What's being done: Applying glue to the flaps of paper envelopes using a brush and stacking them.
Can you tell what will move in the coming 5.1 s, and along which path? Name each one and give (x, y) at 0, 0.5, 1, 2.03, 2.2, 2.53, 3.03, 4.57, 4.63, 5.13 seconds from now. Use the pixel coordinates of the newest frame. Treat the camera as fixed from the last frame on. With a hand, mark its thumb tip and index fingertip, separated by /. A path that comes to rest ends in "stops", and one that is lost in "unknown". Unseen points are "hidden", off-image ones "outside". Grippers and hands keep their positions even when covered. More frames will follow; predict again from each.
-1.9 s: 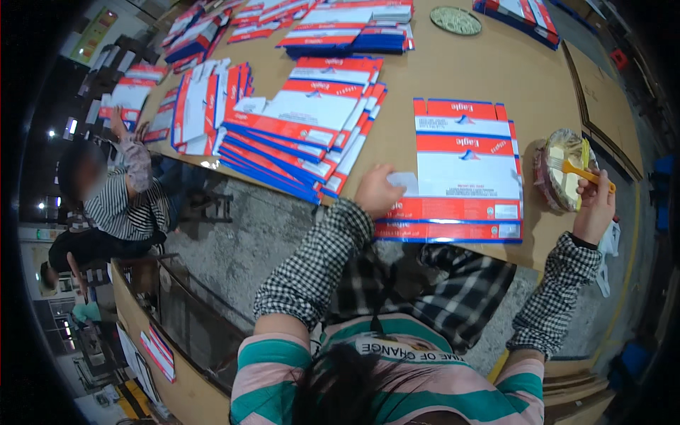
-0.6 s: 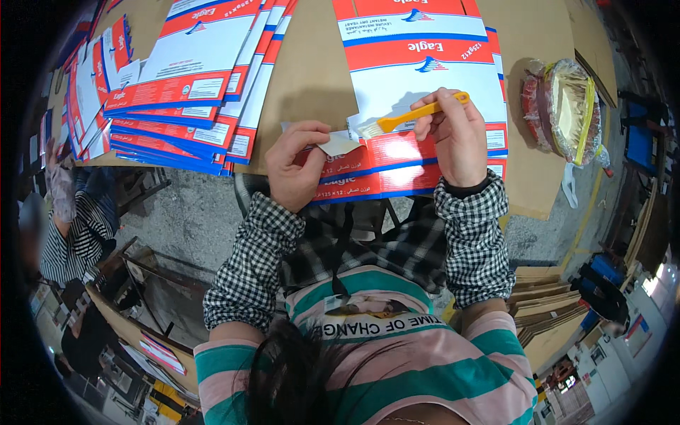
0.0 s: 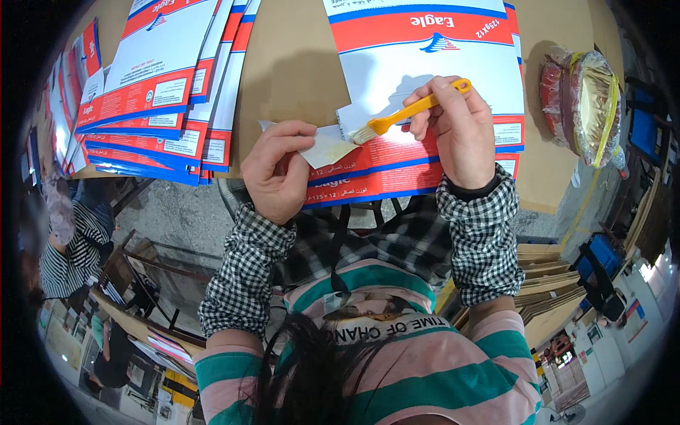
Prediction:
yellow glue brush: (410, 110) (410, 111) (416, 117) (410, 110) (409, 109) (410, 110) (407, 108) (408, 137) (399, 144) (399, 142)
right hand: (446, 81)/(427, 89) (444, 81)/(424, 89) (448, 92)/(427, 98) (445, 85)/(425, 91) (441, 85)/(424, 91) (439, 84)/(420, 88) (436, 81)/(417, 85) (434, 134)/(418, 135) (429, 135)/(414, 138) (425, 142)/(413, 141)

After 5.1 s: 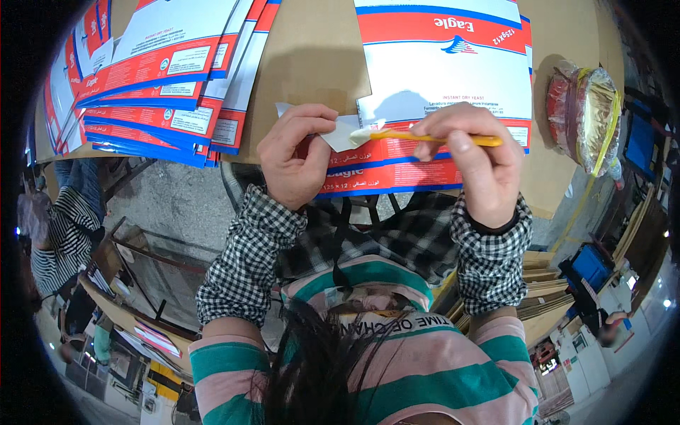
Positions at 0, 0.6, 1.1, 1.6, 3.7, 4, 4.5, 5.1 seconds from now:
yellow glue brush: (427, 138) (423, 149) (434, 131) (441, 119) (424, 99) (420, 88) (421, 114) (427, 103)
right hand: (452, 141)/(441, 138) (453, 145)/(440, 144) (467, 122)/(451, 123) (477, 105)/(461, 106) (441, 86)/(427, 86) (445, 78)/(431, 78) (444, 96)/(429, 100) (449, 88)/(435, 94)

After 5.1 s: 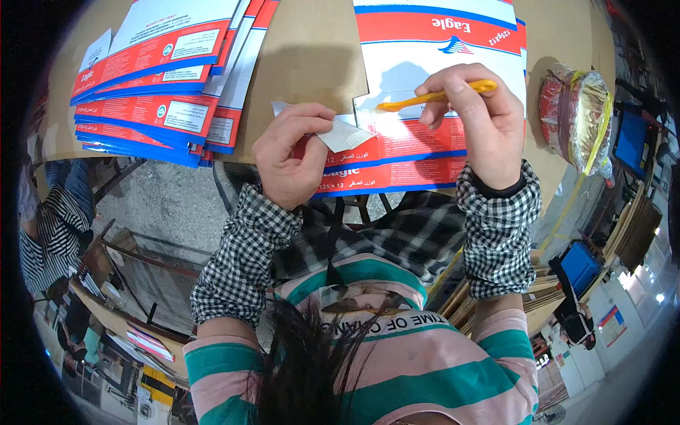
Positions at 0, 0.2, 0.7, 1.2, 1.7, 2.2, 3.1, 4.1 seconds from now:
yellow glue brush: (428, 98) (425, 99) (430, 104) (426, 116) (516, 160) (541, 187) (550, 184) (531, 166)
flat red, white and blue Eagle carton: (442, 74) (441, 74) (441, 73) (442, 73) (437, 61) (439, 66) (159, 26) (171, 7)
right hand: (450, 83)/(436, 89) (445, 82)/(430, 86) (463, 78)/(446, 82) (461, 91)/(439, 96) (562, 169)/(550, 160) (572, 204)/(559, 193) (598, 210)/(583, 196) (589, 187)/(570, 173)

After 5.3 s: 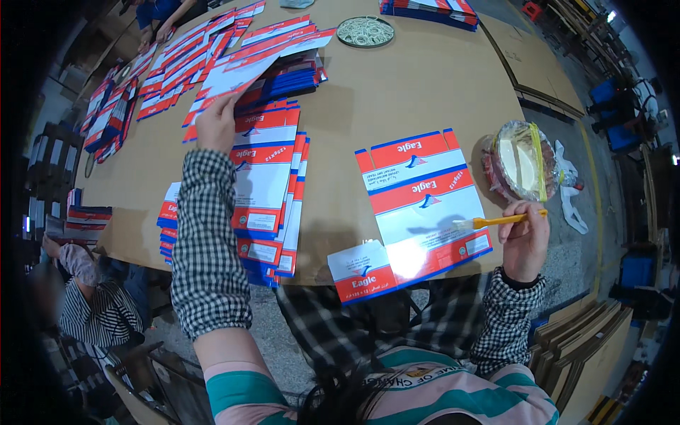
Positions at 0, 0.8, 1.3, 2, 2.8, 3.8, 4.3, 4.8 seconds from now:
yellow glue brush: (499, 220) (525, 256) (533, 258) (511, 247) (472, 242) (429, 232) (424, 235) (424, 237)
flat red, white and blue Eagle carton: (250, 66) (326, 152) (336, 144) (415, 207) (427, 207) (429, 200) stops
left hand: (233, 101)/(234, 97) (348, 231)/(339, 232) (340, 203)/(332, 188) (325, 243)/(332, 235) (366, 248)/(358, 225) (344, 251)/(353, 246) stops
right hand: (536, 207)/(522, 210) (562, 248)/(549, 249) (568, 255)/(554, 254) (548, 237)/(533, 239) (505, 224)/(491, 229) (452, 213)/(441, 218) (441, 215)/(430, 221) (442, 216)/(431, 223)

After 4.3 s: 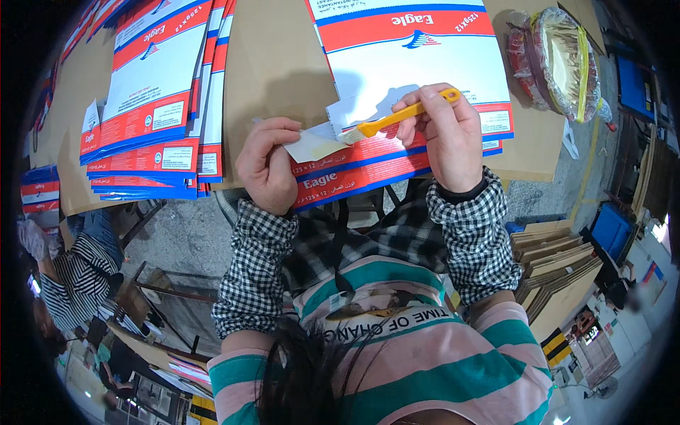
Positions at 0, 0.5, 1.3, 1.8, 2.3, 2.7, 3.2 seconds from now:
yellow glue brush: (399, 116) (399, 119) (403, 136) (402, 137) (394, 140) (378, 152) (374, 153)
right hand: (430, 90)/(411, 97) (431, 92)/(412, 99) (435, 112)/(418, 118) (436, 117)/(419, 123) (417, 129)/(402, 132) (409, 132)/(395, 136) (395, 137)/(384, 140)

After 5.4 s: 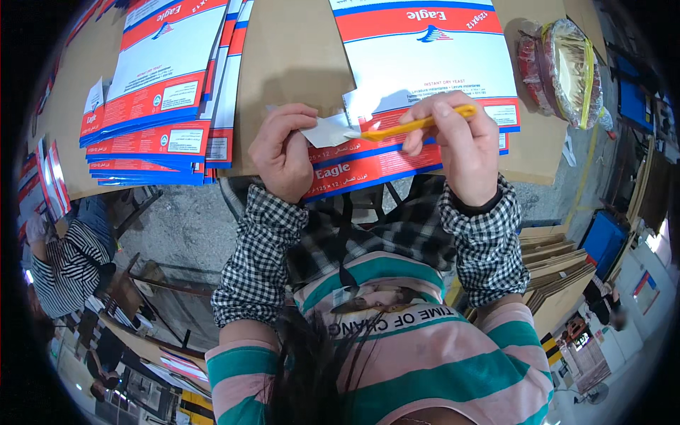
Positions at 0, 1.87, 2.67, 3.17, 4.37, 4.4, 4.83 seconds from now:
yellow glue brush: (410, 125) (426, 118) (401, 97) (394, 89) (397, 126) (398, 129) (409, 121)
right hand: (442, 106)/(421, 113) (463, 105)/(444, 103) (431, 93)/(410, 90) (425, 82)/(407, 80) (421, 121)/(403, 121) (422, 121)/(404, 121) (436, 108)/(418, 112)

